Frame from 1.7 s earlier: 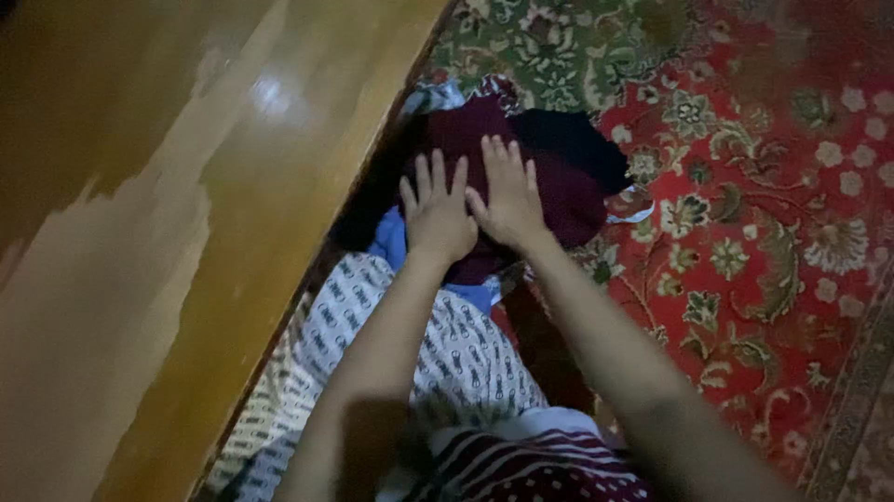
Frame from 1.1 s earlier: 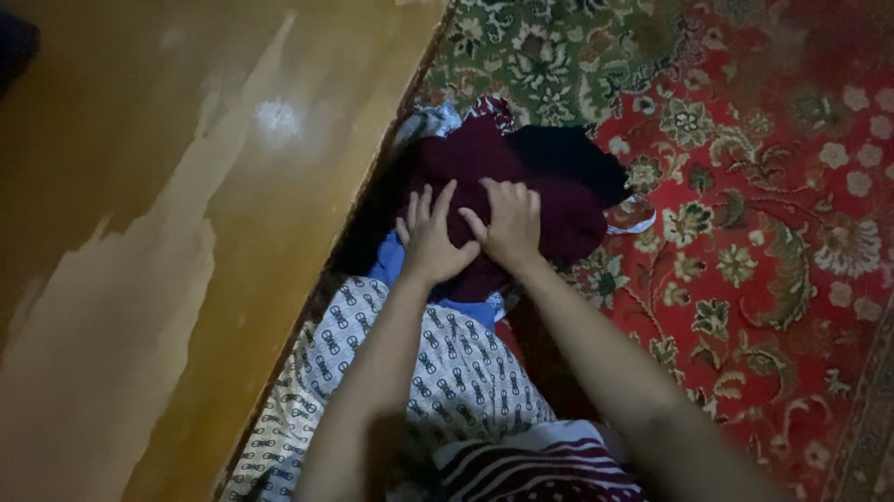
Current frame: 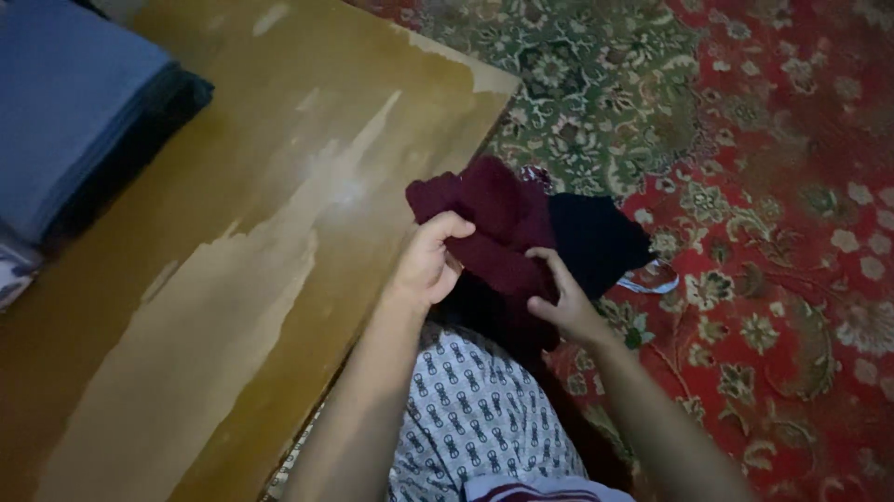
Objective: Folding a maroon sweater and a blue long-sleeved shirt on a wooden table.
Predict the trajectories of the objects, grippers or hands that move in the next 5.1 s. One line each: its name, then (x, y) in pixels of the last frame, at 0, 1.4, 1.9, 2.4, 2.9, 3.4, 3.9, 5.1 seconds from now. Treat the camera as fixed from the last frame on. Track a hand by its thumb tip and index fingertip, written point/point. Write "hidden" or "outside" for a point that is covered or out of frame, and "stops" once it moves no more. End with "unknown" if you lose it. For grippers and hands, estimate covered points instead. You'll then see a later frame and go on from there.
maroon sweater: (492, 244) (172, 401) (158, 416) (91, 416) (112, 415) (42, 445) (9, 481) outside
left hand: (466, 227)/(476, 203) outside outside outside outside/(122, 463) outside outside outside
right hand: (526, 302)/(526, 253) (74, 277)/(90, 291) (57, 372)/(41, 344) (83, 286)/(105, 254) (269, 364)/(284, 321) (126, 445)/(147, 435) (133, 339)/(148, 294) (169, 195)/(172, 174)

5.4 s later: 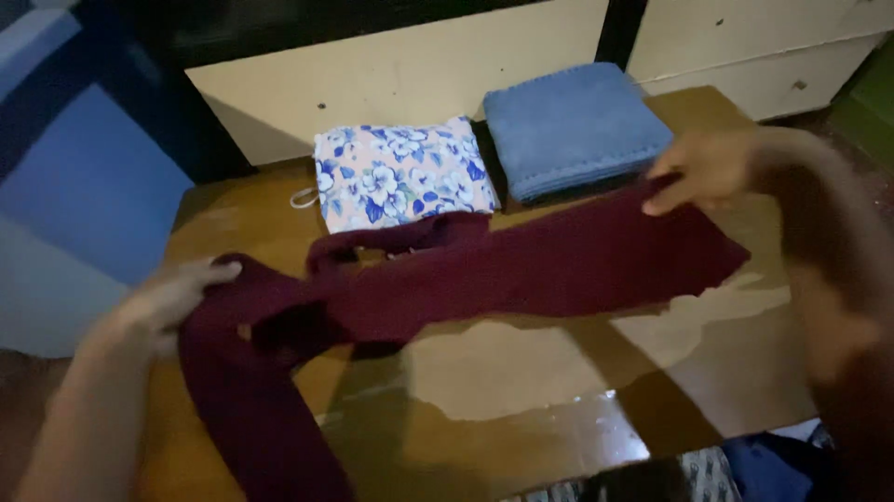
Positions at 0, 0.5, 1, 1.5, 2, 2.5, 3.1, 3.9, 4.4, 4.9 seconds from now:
maroon sweater: (461, 279) outside (434, 191) (420, 182) (448, 278) (447, 298) (431, 306) (431, 306) (448, 326) (449, 331)
left hand: (236, 265)/(236, 261) outside (304, 336)/(283, 309) (184, 318)/(176, 307) (228, 458)/(225, 417) (293, 428)/(287, 375) (398, 331)/(368, 286) (351, 345)/(321, 333) (339, 237)/(329, 253) (384, 287)/(374, 284)
right hand: (646, 211)/(653, 200) outside (601, 254)/(603, 244) (647, 197)/(642, 183) (650, 318)/(649, 305) (647, 348)/(631, 318) (454, 316)/(460, 270) (576, 288)/(593, 245) (548, 254)/(555, 220) (546, 254)/(552, 220)

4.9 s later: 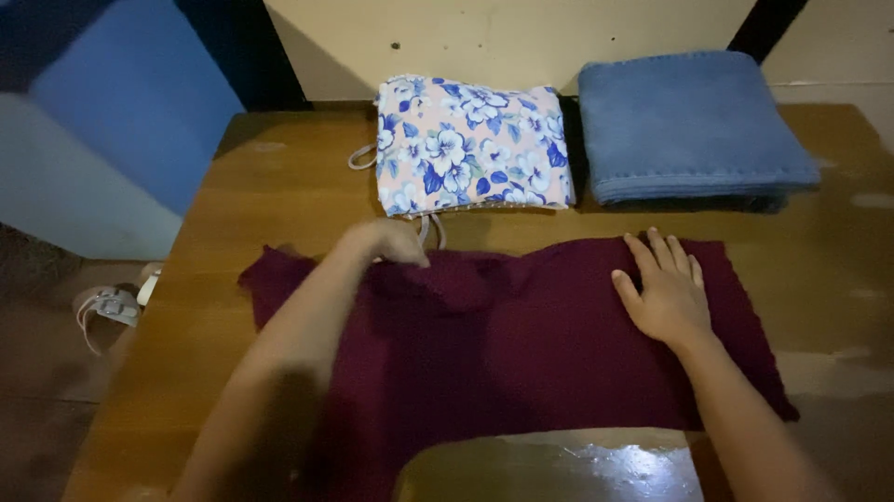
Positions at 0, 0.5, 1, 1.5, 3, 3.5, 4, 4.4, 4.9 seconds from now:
maroon sweater: (496, 346) (484, 341) (484, 341) (470, 326) (455, 320) (455, 320) (456, 313) (458, 308) (458, 292)
left hand: (424, 269)/(412, 261) (240, 76)/(239, 59) (392, 249)/(352, 222) (339, 225)/(310, 221) (354, 315)/(322, 273) outside unknown
right hand: (616, 273)/(632, 234) (613, 274)/(632, 234) (613, 276)/(637, 234) (605, 271)/(628, 230) (639, 312)/(669, 265) (688, 388)/(691, 339) (717, 418)/(712, 369) (743, 397)/(732, 360) (755, 341)/(753, 328)

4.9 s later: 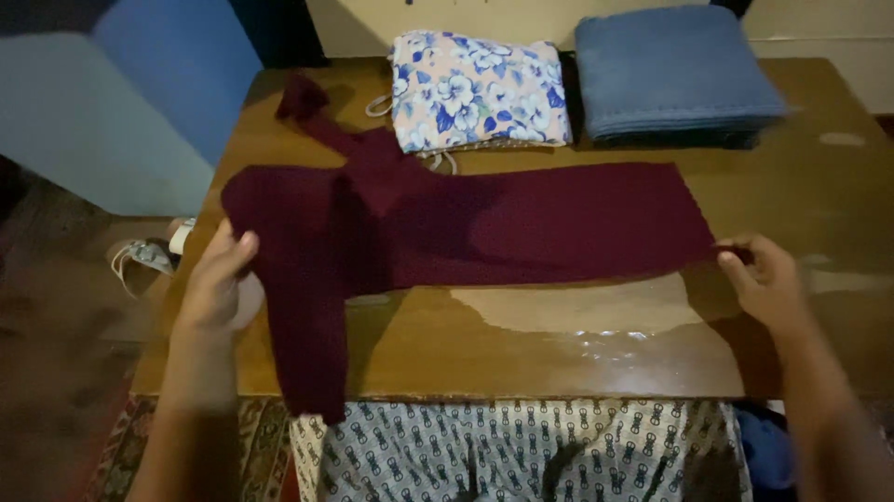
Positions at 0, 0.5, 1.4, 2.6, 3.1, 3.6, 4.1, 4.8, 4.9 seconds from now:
maroon sweater: (461, 230) (454, 224) (464, 214) (464, 203) (458, 218) (451, 219) (471, 213) stops
left hand: (250, 235)/(270, 195) (339, 208)/(313, 177) (373, 166)/(379, 162) (350, 204)/(360, 201) (342, 260)/(328, 238) (306, 269)/(314, 257) (474, 219)/(458, 186) (434, 218)/(394, 190) (431, 220)/(389, 193)
right hand: (722, 255)/(721, 245) (689, 231)/(718, 219) (443, 236)/(445, 212) (627, 151)/(618, 140) (647, 205)/(661, 199) (647, 214)/(664, 196) (492, 222)/(501, 189) (600, 216)/(634, 182) (611, 217)/(645, 185)

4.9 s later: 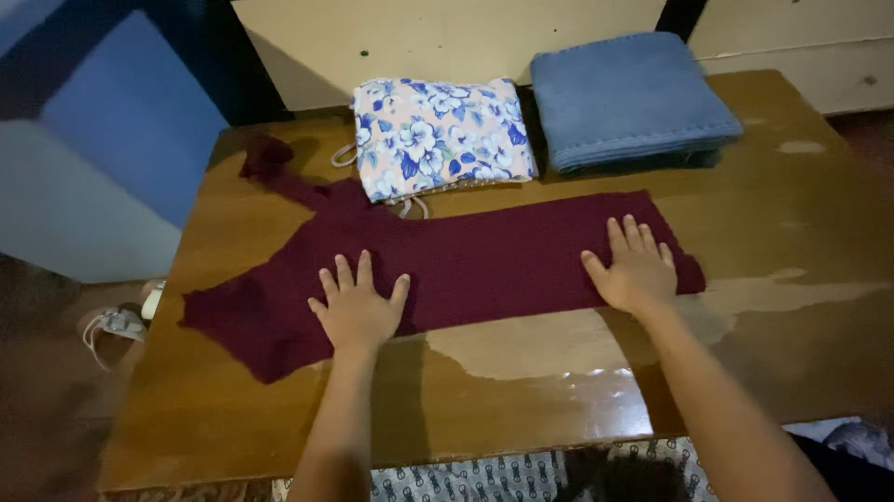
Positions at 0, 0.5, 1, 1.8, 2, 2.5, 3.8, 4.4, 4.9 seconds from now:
maroon sweater: (444, 271) (444, 271) (444, 278) (443, 289) (442, 294) (444, 291) (431, 287) (435, 288) (445, 287)
left hand: (404, 278)/(360, 252) (385, 276)/(342, 253) (337, 237)/(300, 225) (295, 271)/(294, 264) (304, 306)/(288, 288) (303, 239)/(299, 252) (324, 295)/(331, 290) (321, 296)/(329, 289) (350, 252)/(348, 242)
right hand: (585, 254)/(615, 217) (595, 266)/(621, 227) (596, 211)/(594, 193) (632, 231)/(629, 221) (638, 245)/(622, 240) (516, 255)/(517, 227) (410, 278)/(418, 251) (629, 264)/(623, 241) (636, 225)/(636, 230)

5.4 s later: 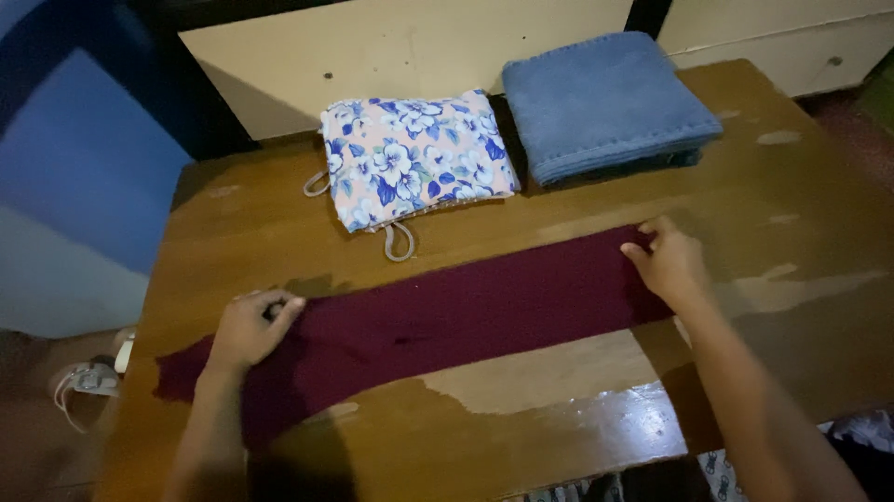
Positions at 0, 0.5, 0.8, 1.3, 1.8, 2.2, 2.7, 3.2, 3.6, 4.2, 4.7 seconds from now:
left hand: (305, 304)/(296, 301) (421, 278)/(391, 254) (437, 299)/(410, 265) (437, 301)/(410, 267) (436, 301)/(411, 265) (434, 300)/(406, 263) (359, 306)/(308, 284) (355, 300)/(306, 282) stops
right hand: (625, 247)/(648, 231) (484, 273)/(498, 234) (480, 284)/(500, 240) (596, 254)/(631, 216) (457, 293)/(461, 251) (519, 276)/(542, 233) (568, 267)/(600, 224) (593, 249)/(624, 207) (389, 316)/(396, 270) (512, 272)/(526, 232) (583, 257)/(606, 219)

